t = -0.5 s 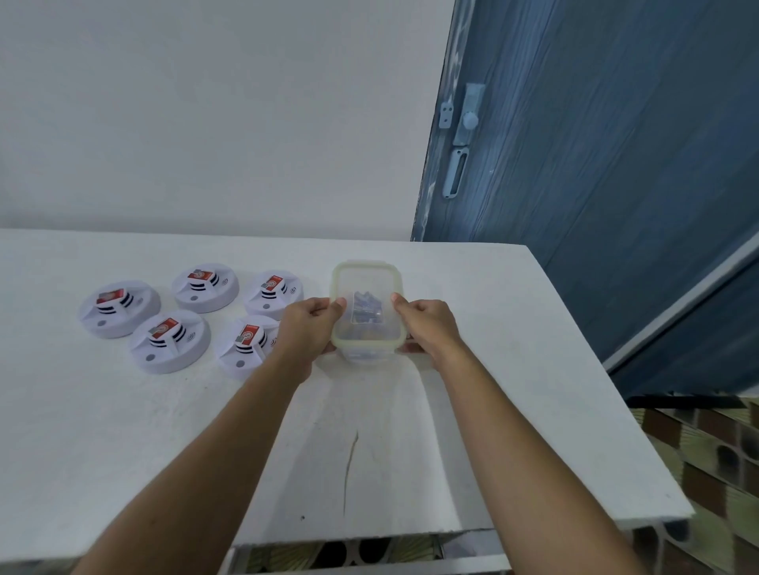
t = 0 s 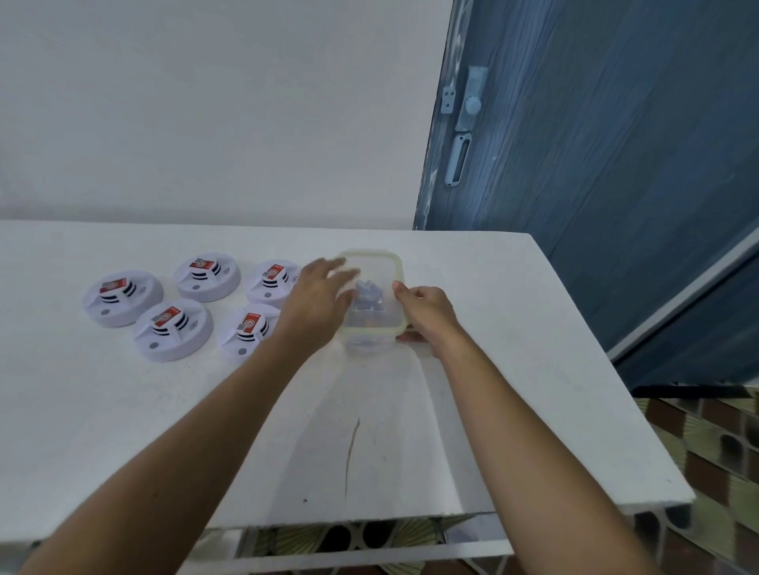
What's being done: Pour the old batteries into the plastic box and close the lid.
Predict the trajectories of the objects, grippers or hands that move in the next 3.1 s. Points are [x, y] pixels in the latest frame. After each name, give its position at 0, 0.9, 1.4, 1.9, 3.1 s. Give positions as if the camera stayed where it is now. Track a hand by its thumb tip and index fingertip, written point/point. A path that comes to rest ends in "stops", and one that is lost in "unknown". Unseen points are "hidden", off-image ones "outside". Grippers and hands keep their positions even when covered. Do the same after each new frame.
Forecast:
left hand: [355, 286]/[354, 262] [381, 346]/[356, 297] [376, 254]/[369, 239] [373, 246]/[366, 249] [183, 287]/[186, 280]
right hand: [395, 282]/[395, 301] [394, 282]/[394, 288] [394, 275]/[384, 280] [392, 268]/[386, 274] [244, 299]/[262, 285]

